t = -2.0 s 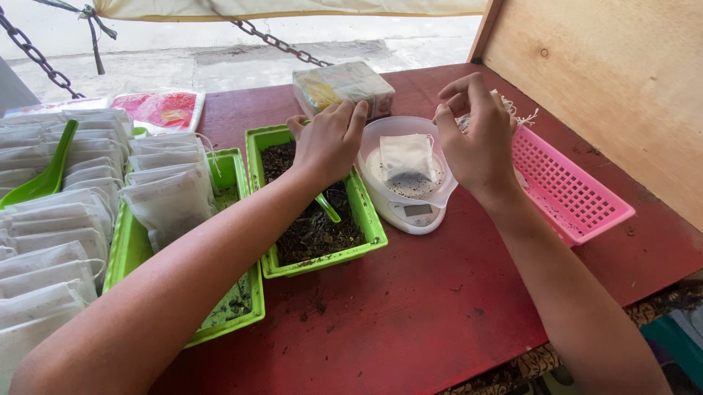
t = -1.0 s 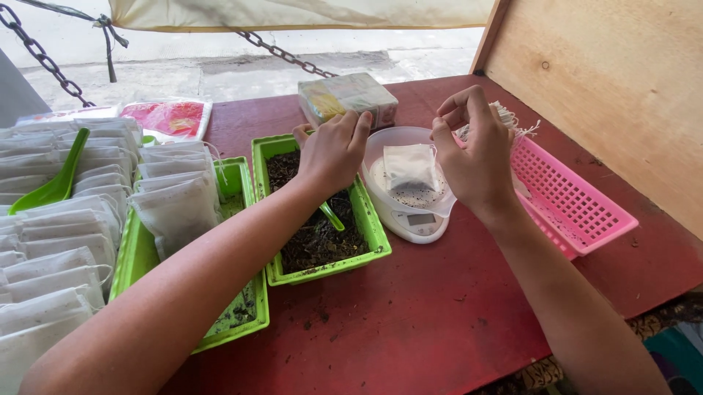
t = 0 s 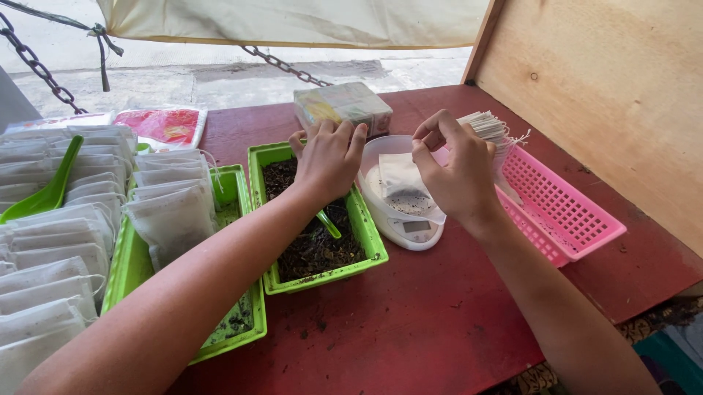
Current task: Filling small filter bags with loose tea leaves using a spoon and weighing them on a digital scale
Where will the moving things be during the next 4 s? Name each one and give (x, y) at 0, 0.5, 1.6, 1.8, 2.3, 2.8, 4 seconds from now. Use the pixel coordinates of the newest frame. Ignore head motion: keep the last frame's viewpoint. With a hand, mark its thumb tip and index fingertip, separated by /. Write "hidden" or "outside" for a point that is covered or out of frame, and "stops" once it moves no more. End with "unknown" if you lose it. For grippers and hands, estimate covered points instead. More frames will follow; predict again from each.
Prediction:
right hand: (417, 144)/(417, 140) (423, 141)/(423, 139) (441, 135)/(433, 131) (441, 136)/(432, 133) (437, 138)/(433, 133) (443, 140)/(433, 131) (460, 145)/(435, 138)

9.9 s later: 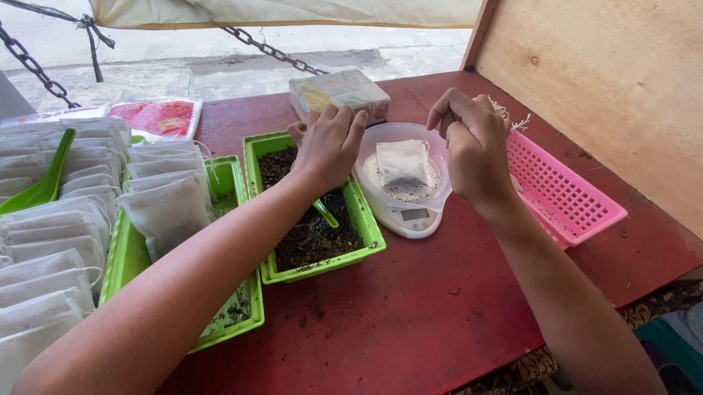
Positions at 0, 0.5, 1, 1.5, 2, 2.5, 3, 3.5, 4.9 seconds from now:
white filter bag filled with tea: (402, 166) (402, 166) (402, 166) (401, 165) (400, 162) (395, 135) (405, 103) (374, 121) (145, 255)
left hand: (368, 113)/(355, 129) (369, 114)/(355, 130) (385, 121)/(376, 136) (387, 128)/(377, 161) (386, 126)/(381, 153) (389, 124)/(373, 133) (388, 95)/(373, 112) (368, 136)/(362, 123) (154, 246)/(165, 221)
right hand: (454, 133)/(430, 130) (450, 131)/(430, 129) (449, 134)/(436, 127) (411, 130)/(419, 157) (418, 135)/(420, 160) (421, 127)/(425, 115) (422, 108)/(429, 106) (394, 130)/(405, 134) (194, 227)/(195, 224)

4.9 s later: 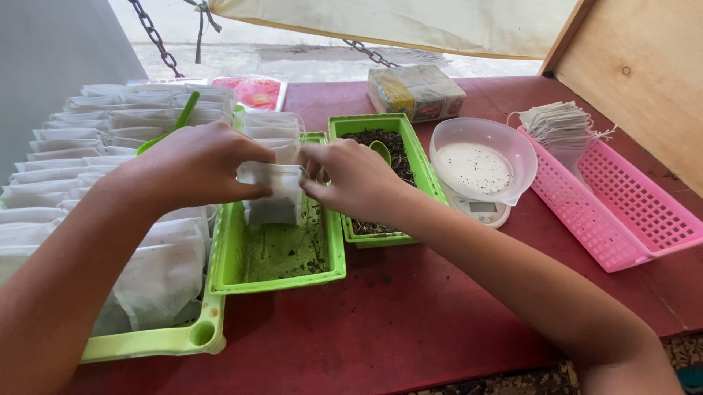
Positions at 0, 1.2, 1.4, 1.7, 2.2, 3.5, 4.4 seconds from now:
white filter bag filled with tea: (271, 194) (276, 193) (284, 194) (283, 184) stops
empty white filter bag: hidden hidden hidden hidden hidden (587, 90) (381, 147)
left hand: (265, 192)/(274, 174) (273, 222)/(274, 152) (273, 225)/(284, 157) (329, 190)/(326, 144) (583, 141)/(581, 145) (561, 76)/(550, 73) (377, 159)/(376, 157)
right hand: (304, 180)/(303, 179) (376, 127)/(383, 129) (482, 98)/(479, 109) (607, 116)/(594, 114) (609, 172)/(577, 164) (693, 101)/(700, 92) (431, 167)/(410, 152)

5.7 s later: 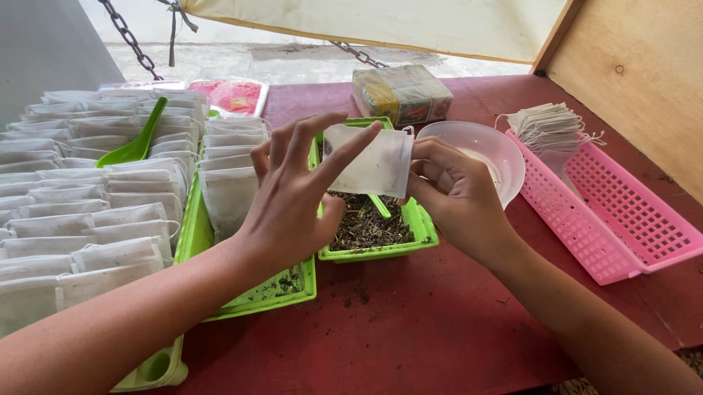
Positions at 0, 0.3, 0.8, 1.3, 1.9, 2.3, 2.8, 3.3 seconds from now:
empty white filter bag: (369, 161) (360, 176) (361, 196) (358, 198) (355, 194) (356, 195) (353, 193) (324, 165)
left hand: (318, 200)/(373, 129) (359, 215)/(381, 130) (360, 222)/(390, 159) (361, 220)/(364, 179) (363, 219)/(346, 171) (364, 226)/(372, 152) (368, 220)/(356, 168) (340, 177)/(319, 158)
right hand: (395, 176)/(389, 162) (384, 196)/(378, 174) (379, 202)/(382, 194) (377, 199)/(371, 191) (379, 198)/(371, 185) (376, 204)/(368, 188) (378, 195)/(367, 185) (377, 200)/(360, 203)

